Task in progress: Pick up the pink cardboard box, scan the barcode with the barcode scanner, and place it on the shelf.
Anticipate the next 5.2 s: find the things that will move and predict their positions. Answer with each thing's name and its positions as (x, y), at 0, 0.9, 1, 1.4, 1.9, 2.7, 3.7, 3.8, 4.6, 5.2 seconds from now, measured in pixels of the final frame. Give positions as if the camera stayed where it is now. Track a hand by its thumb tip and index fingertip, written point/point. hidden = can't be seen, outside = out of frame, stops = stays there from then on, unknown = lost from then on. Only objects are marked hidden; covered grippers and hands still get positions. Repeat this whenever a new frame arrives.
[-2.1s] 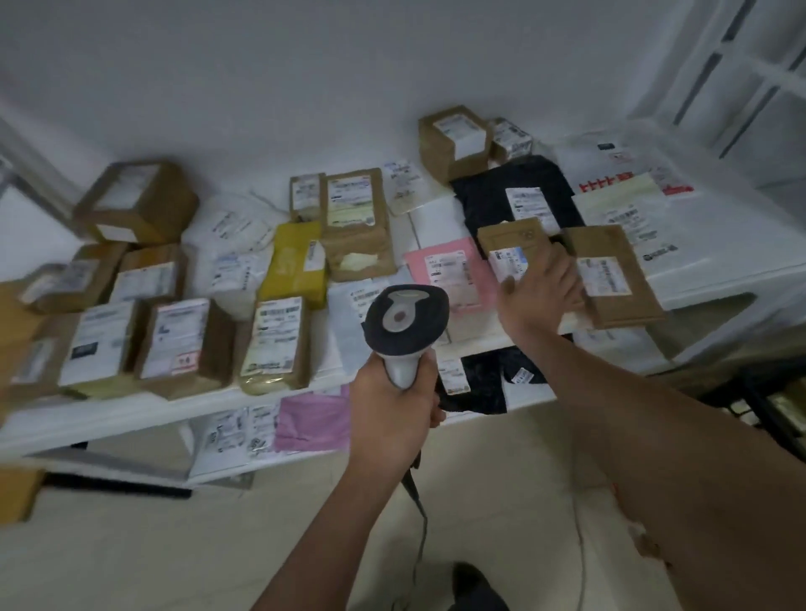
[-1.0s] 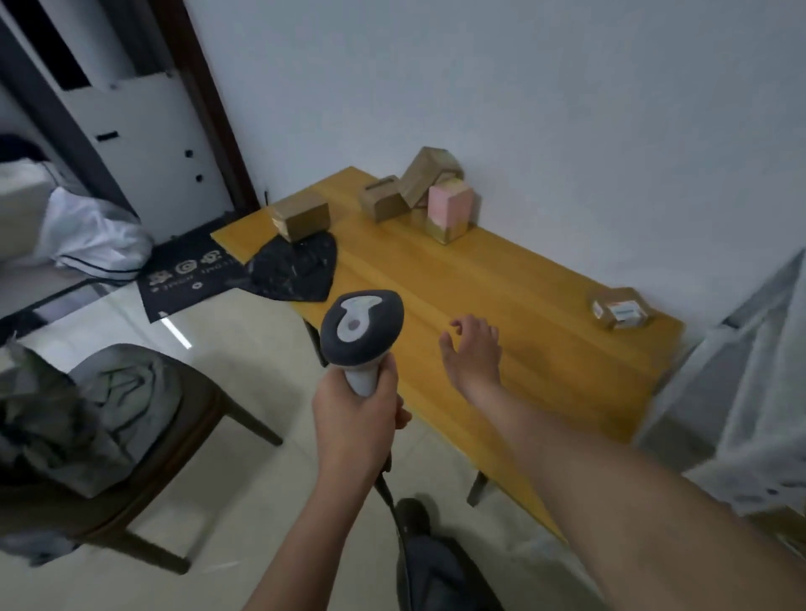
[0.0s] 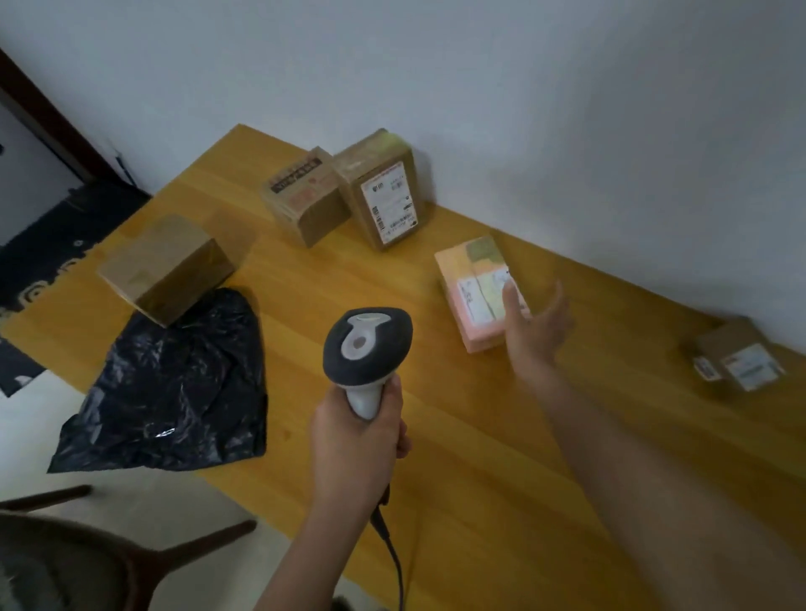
barcode scanner: (366, 349) (356, 416) (345, 428) (351, 439) (424, 455) outside hidden hidden hidden hidden
pink cardboard box: (480, 292) (419, 417) (417, 419) (423, 441) (430, 382) (577, 511) hidden hidden hidden hidden
left hand: (393, 374)/(395, 412) (383, 441)/(392, 469) (370, 452)/(376, 468) (376, 464)/(379, 485) (452, 492)/(449, 526) outside unknown
right hand: (505, 286)/(552, 283) (416, 427)/(428, 374) (420, 429)/(434, 375) (436, 461)/(446, 383) (454, 411)/(483, 343) (536, 523)/(605, 439) unknown

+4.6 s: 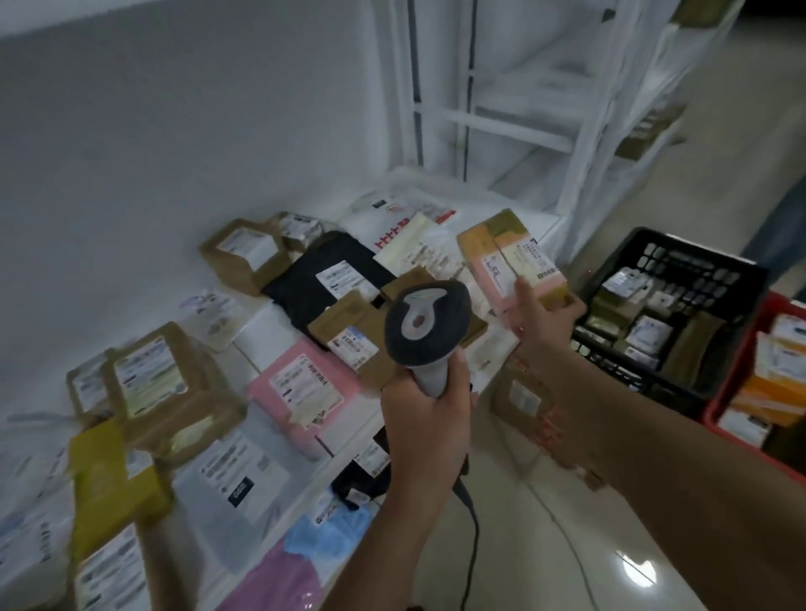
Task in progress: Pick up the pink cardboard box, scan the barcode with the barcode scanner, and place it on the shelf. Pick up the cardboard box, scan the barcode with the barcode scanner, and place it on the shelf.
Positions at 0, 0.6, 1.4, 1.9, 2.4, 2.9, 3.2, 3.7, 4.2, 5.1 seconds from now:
barcode scanner: (427, 325) (499, 256) (232, 458) hidden hidden hidden hidden hidden outside hidden
pink cardboard box: (511, 266) (499, 222) (478, 232) stops
left hand: (461, 352)/(469, 375) (524, 269)/(529, 273) (280, 459)/(300, 472) unknown
right hand: (517, 278)/(565, 290) (517, 222)/(537, 230) (251, 368)/(255, 330) unknown

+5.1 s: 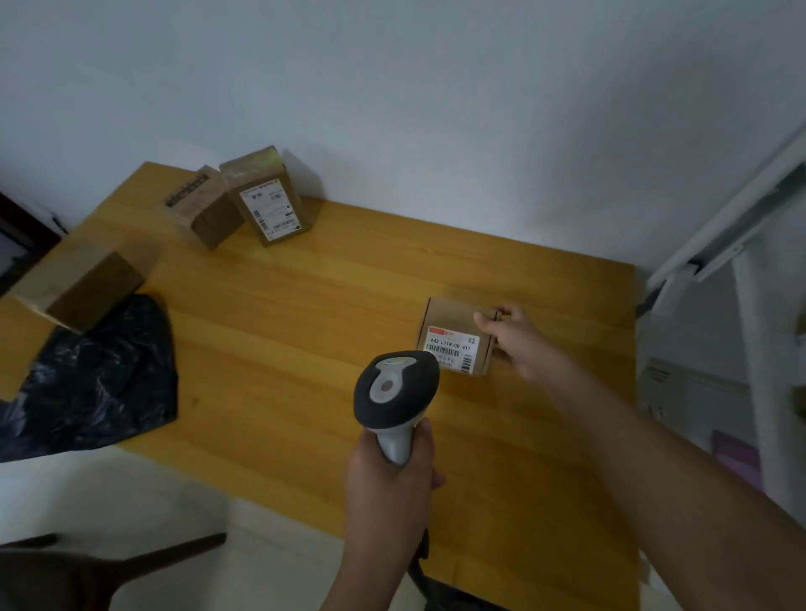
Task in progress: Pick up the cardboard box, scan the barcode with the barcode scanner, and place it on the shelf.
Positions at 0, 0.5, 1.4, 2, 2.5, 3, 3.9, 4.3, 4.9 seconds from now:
barcode scanner: (395, 391) outside hidden hidden hidden hidden hidden outside (95, 311)
small flat cardboard box with red-marked label: (458, 336) (471, 465) outside hidden outside outside hidden hidden hidden
left hand: (422, 420)/(421, 445) outside unknown
right hand: (472, 318)/(487, 311) (501, 426)/(524, 396) outside outside outside outside outside outside (261, 234)/(264, 189)

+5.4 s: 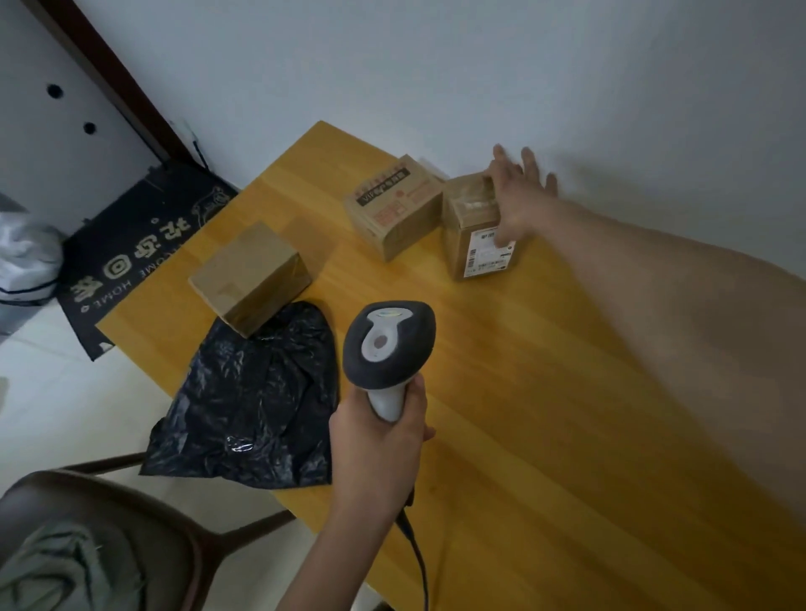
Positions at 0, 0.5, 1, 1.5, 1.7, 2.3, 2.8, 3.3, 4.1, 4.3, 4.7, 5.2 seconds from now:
barcode scanner: (388, 345) (376, 533) hidden hidden outside outside outside outside hidden hidden outside outside
taped cardboard box with white label: (480, 227) (500, 345) outside outside outside outside outside outside outside outside outside outside
left hand: (415, 374)/(417, 403) (417, 593)/outside unknown
right hand: (503, 245)/(492, 169) (529, 375)/(578, 326) outside outside outside outside outside outside outside outside outside outside

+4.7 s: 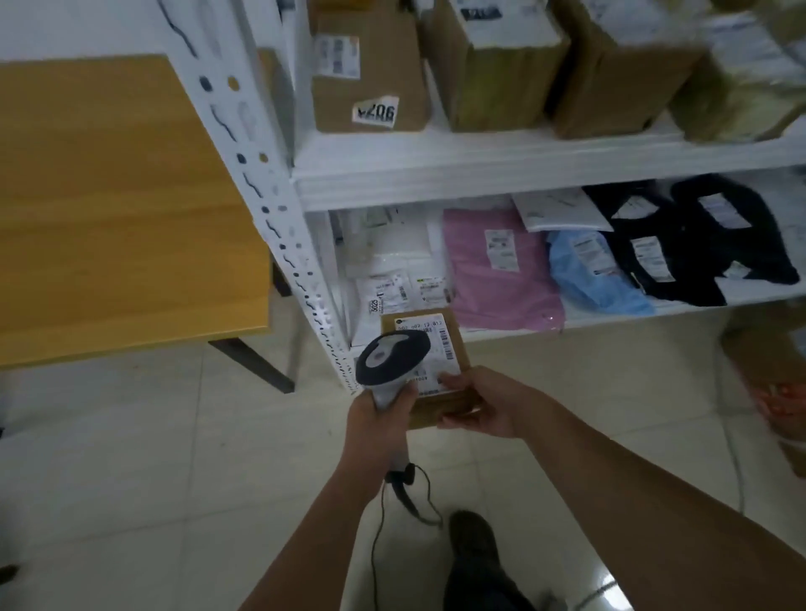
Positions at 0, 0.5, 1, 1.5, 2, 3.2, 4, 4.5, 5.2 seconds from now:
barcode scanner: (392, 359) (375, 329) (360, 332) outside hidden outside outside outside outside
taped cardboard box with white label: (427, 364) (397, 327) (389, 300) stops
left hand: (412, 382)/(413, 384) (391, 341)/(392, 349) (378, 347)/(381, 359) outside unknown
right hand: (434, 386)/(436, 385) (404, 333)/(405, 336) (408, 334)/(428, 333) (78, 339)/(111, 351) outside outside outside outside outside

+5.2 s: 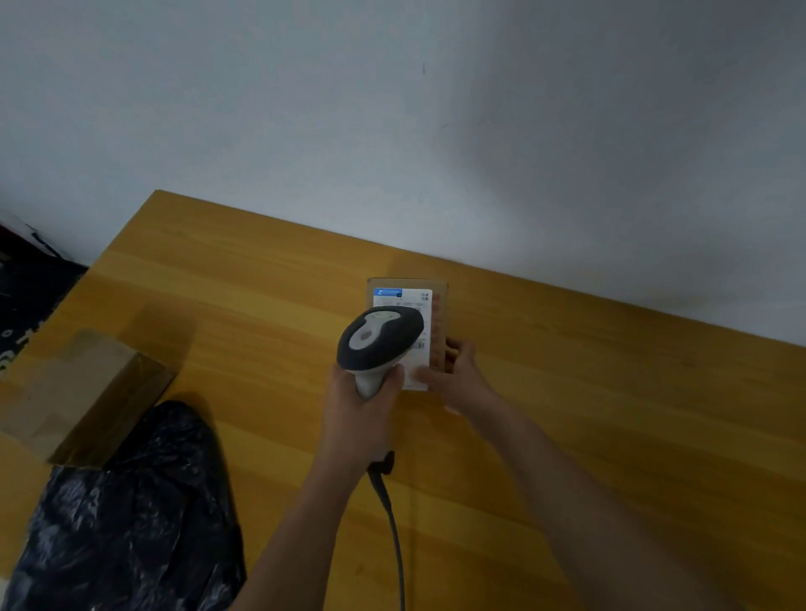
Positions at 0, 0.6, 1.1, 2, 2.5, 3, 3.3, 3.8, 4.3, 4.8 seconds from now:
barcode scanner: (379, 339) (431, 599) outside outside outside outside outside outside outside outside
printed cardboard box with blue-marked label: (409, 330) (483, 491) outside outside outside outside outside outside outside outside
left hand: (399, 365)/(401, 361) outside/(473, 591) outside outside outside outside outside outside outside outside
right hand: (415, 370)/(443, 339) (496, 565)/(520, 487) outside outside outside outside outside outside outside outside

